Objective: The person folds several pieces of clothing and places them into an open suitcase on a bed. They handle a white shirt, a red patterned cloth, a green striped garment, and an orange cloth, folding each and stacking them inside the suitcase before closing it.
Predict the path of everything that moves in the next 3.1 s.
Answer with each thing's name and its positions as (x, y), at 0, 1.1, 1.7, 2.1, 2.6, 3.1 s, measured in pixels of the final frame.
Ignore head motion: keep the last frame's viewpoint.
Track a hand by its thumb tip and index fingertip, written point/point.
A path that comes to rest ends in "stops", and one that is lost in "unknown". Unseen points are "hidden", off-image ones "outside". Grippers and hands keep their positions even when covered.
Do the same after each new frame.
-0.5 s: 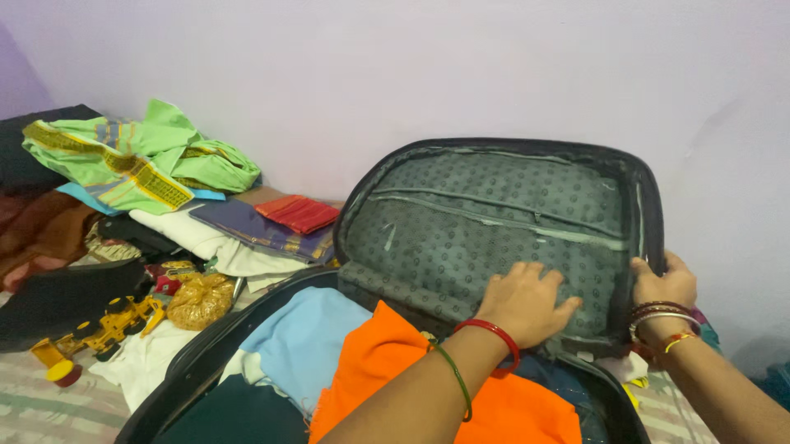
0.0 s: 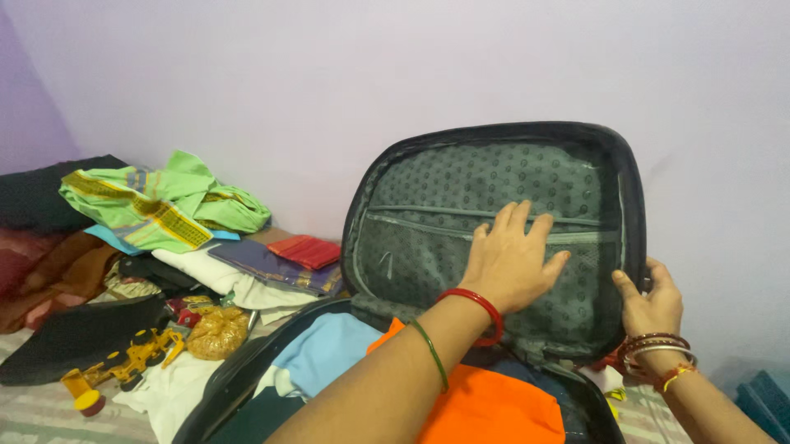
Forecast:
dark grey suitcase lid: (491, 237) (428, 304) outside outside outside outside
left hand: (564, 257)/(546, 216) (470, 328)/(505, 248) outside outside outside outside
right hand: (615, 274)/(636, 260) (528, 358)/(538, 312) outside outside outside outside

